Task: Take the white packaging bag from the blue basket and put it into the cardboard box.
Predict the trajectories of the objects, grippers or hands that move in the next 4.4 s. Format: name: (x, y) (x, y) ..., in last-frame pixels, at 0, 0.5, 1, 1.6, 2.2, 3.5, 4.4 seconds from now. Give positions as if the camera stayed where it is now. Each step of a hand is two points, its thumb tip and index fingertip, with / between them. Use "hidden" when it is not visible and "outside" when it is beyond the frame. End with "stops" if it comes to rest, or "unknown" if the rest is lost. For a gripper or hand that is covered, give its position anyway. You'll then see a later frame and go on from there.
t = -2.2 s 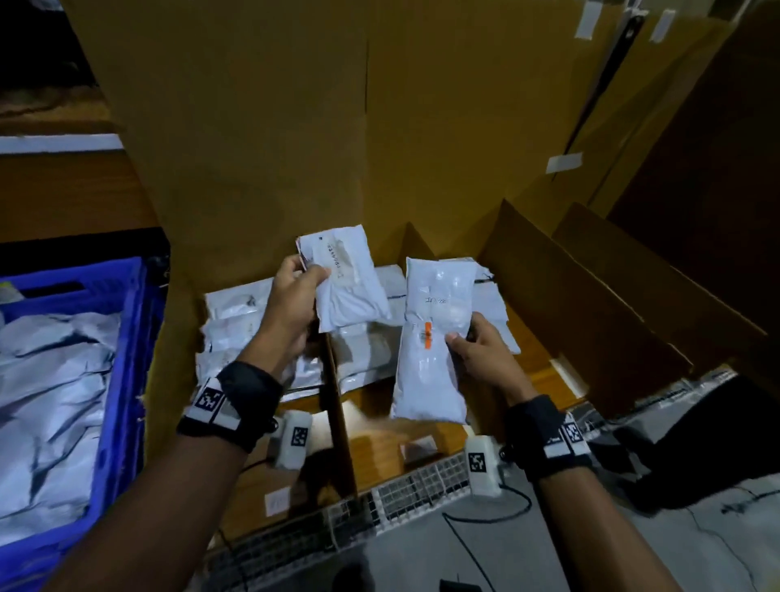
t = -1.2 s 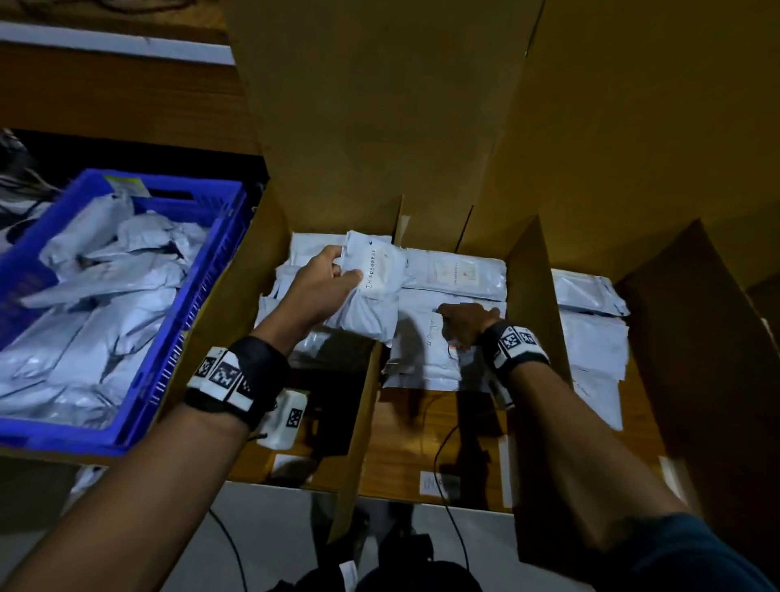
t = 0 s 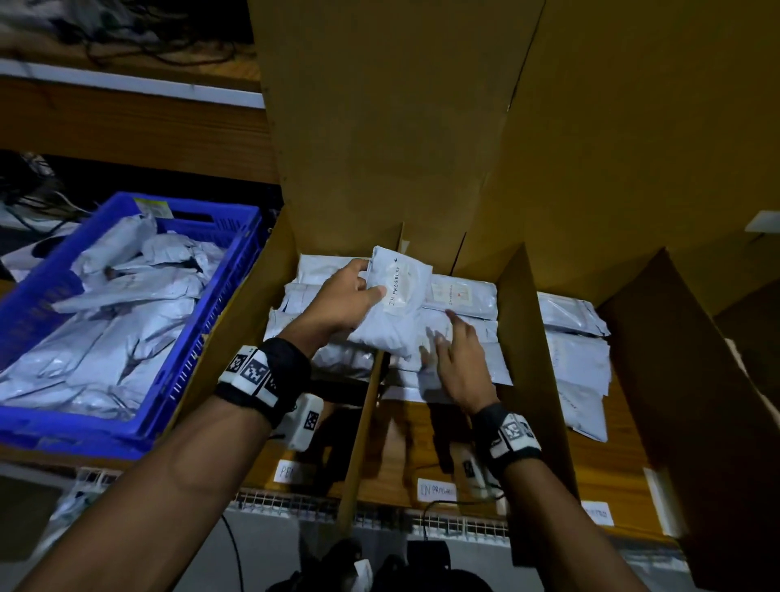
small white packaging bag: (392, 300) (444, 276) (436, 317) (433, 331) stops
left hand: (384, 284)/(378, 267) (415, 297)/(408, 276) (392, 340)/(392, 284) (387, 337)/(393, 284) (384, 338)/(391, 285) (361, 350)/(363, 332) (58, 408)/(59, 424)
right hand: (436, 331)/(446, 309) (436, 313)/(464, 270) (440, 342)/(438, 295) (421, 361)/(432, 319) (412, 368)/(425, 333) (413, 332)/(410, 319) (99, 408)/(117, 378)

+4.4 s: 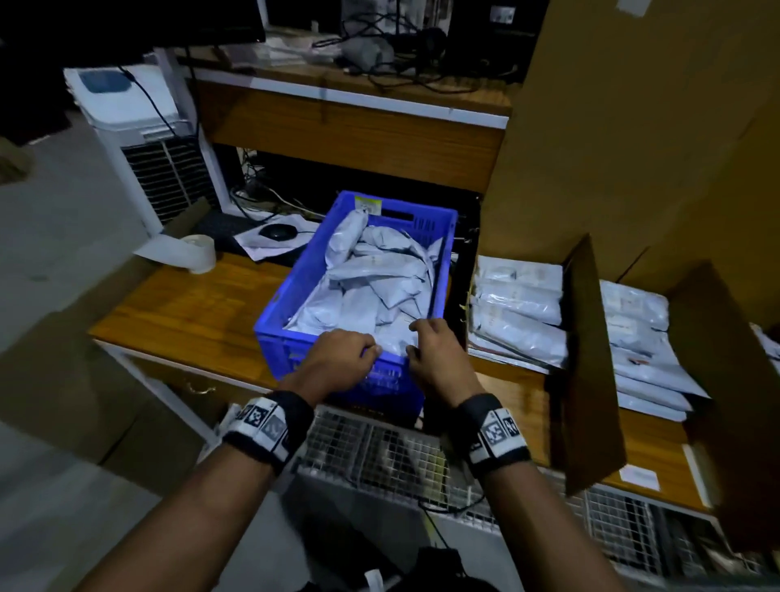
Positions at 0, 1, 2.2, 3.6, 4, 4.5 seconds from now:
white packaging bag with black strip: (380, 267) (373, 256) (340, 262) (380, 226) (366, 233) (373, 246)
left hand: (379, 344)/(367, 359) (353, 273)/(352, 258) (348, 220)/(355, 217) (343, 229)/(344, 215) (350, 236)/(353, 237) (374, 242)/(366, 251)
right hand: (408, 348)/(412, 329) (402, 325)/(420, 297) (352, 275)/(362, 244) (409, 234)/(421, 220) (401, 220)/(400, 208) (398, 238)/(399, 224)

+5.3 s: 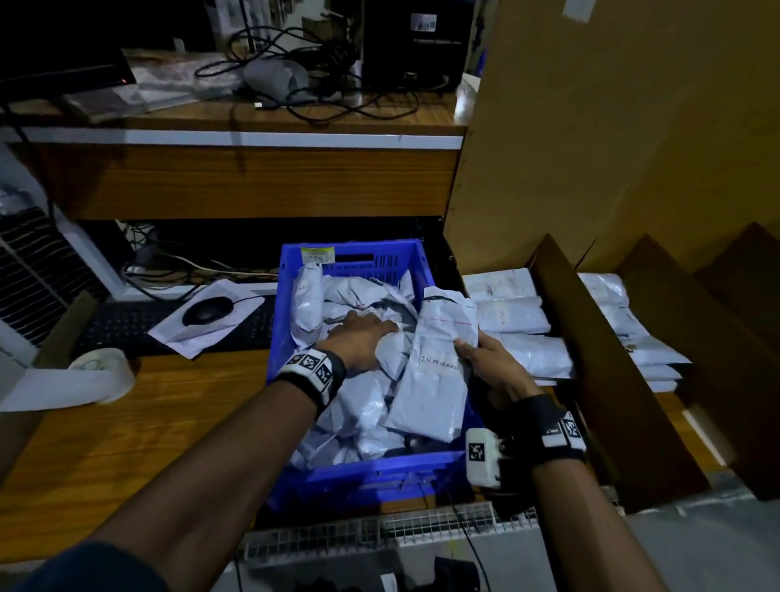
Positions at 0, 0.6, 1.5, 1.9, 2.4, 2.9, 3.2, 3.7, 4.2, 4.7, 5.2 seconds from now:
white packaging bag with black strip: (435, 364) (435, 353) (476, 329) (480, 313) (491, 310) (516, 364) (597, 410) (754, 407) (747, 376) (651, 312) (650, 301)
white packaging bag with large label: (372, 348) (351, 307) (429, 338) (432, 351) (428, 357) (438, 394) (458, 394) (652, 361) (597, 297) (516, 295) (522, 311)
left hand: (377, 365)/(396, 328) (333, 264)/(346, 264) (382, 378)/(411, 356) (375, 367)/(402, 360) (410, 382)/(410, 346) (430, 387)/(429, 355) (454, 355)/(448, 380) (676, 319)/(636, 318) (610, 284)/(576, 281) (525, 306)/(518, 306) (533, 308)/(519, 304)
right hand: (456, 342)/(446, 336) (458, 330)/(446, 325) (480, 321)/(454, 317) (452, 332)/(456, 308) (459, 346)/(467, 309) (494, 390)/(504, 351) (634, 408)/(624, 384) outside outside/(778, 354) (688, 296)/(684, 292) (679, 284)/(676, 286)

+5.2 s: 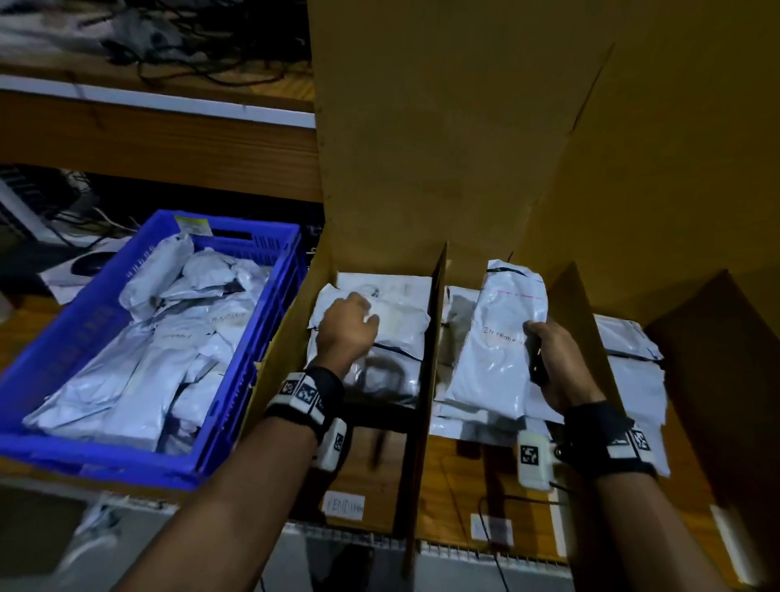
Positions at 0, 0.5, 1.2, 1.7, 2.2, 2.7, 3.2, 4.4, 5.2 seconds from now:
white packaging bag with black strip: (500, 339) (520, 347) (497, 309) (492, 308) (498, 315) stops
left hand: (376, 320)/(369, 313) (401, 326)/(395, 303) (438, 336)/(441, 289) (436, 339)/(442, 290) (448, 331)/(450, 294) (395, 407)/(403, 396) (165, 434)/(168, 423) (125, 398)/(124, 390) (157, 387)/(152, 365)
right hand: (528, 326)/(520, 327) (543, 330)/(532, 318) (517, 302)/(510, 288) (484, 302)/(483, 284) (472, 355)/(465, 342) (435, 438)/(434, 414) (316, 468)/(318, 441) (187, 410)/(211, 381) (199, 397)/(221, 373)

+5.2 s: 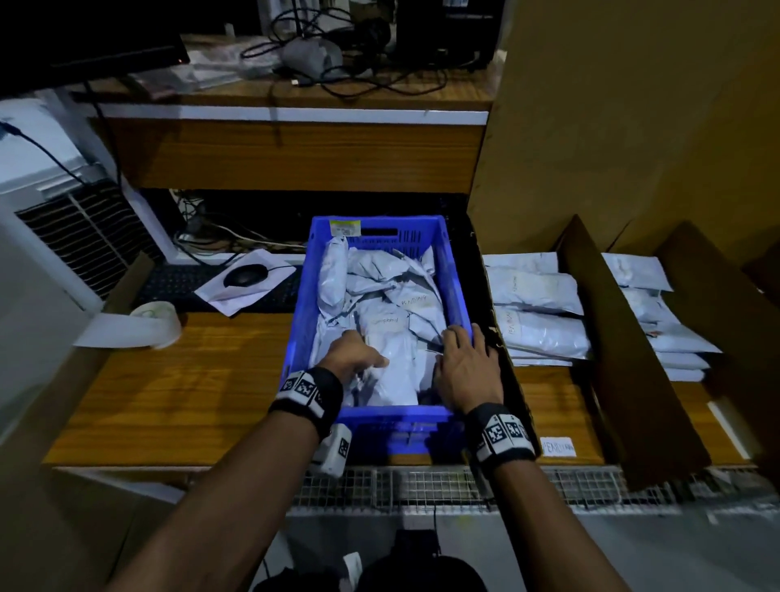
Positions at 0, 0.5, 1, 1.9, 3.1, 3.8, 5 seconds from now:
flat white packaging bag with handwriting: (389, 352) (393, 341) (401, 329) (442, 314) (460, 309) (465, 268) (436, 329)
glossy white packaging bag with handwriting: hidden hidden hidden (377, 306) (358, 288) (430, 288) (399, 338)
left hand: (390, 365)/(360, 352) (379, 360)/(379, 348) (391, 344)/(390, 326) (378, 301)/(378, 301) (359, 263)/(369, 263) (405, 300)/(402, 284) (420, 268)/(410, 257)
right hand: (440, 365)/(447, 344) (437, 347)/(446, 338) (408, 325)/(411, 309) (462, 301)/(457, 283) (481, 292)/(502, 270) (460, 258)/(446, 275) (420, 320)/(420, 335)

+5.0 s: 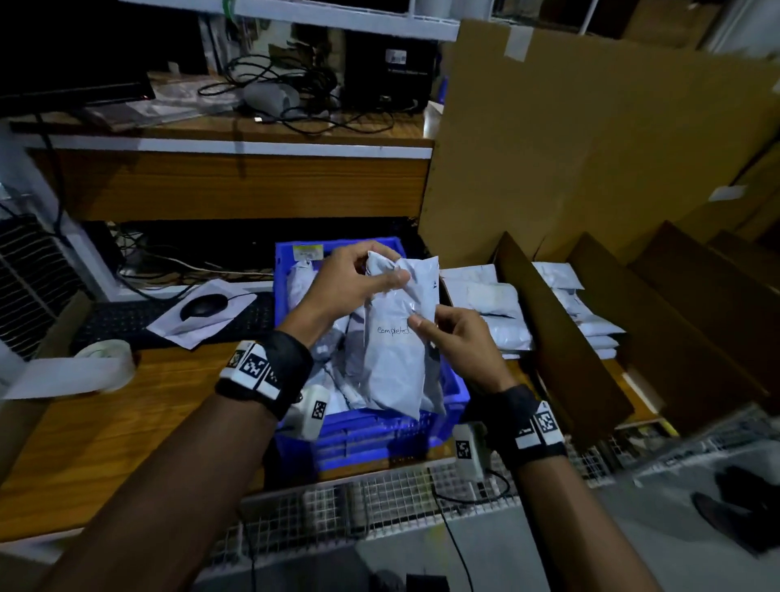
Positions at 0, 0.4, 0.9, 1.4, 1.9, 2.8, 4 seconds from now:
flat white packaging bag with handwriting: (425, 323) (443, 339) (640, 349) (769, 410) outside (714, 300) (640, 294)
glossy white packaging bag with handwriting: (394, 336) (422, 348) (591, 356) (693, 355) (714, 305) (672, 272) (654, 282)
left hand: (406, 273)/(396, 266) (413, 254)/(409, 248) (602, 368)/(572, 320) (706, 332)/(679, 323) (730, 281)/(714, 279) (677, 255)/(654, 255) (657, 262)/(629, 265)
right hand: (411, 317)/(411, 331) (443, 326)/(457, 357) (641, 327)/(635, 370) outside outside (739, 298)/(719, 283) (642, 308)/(628, 286)

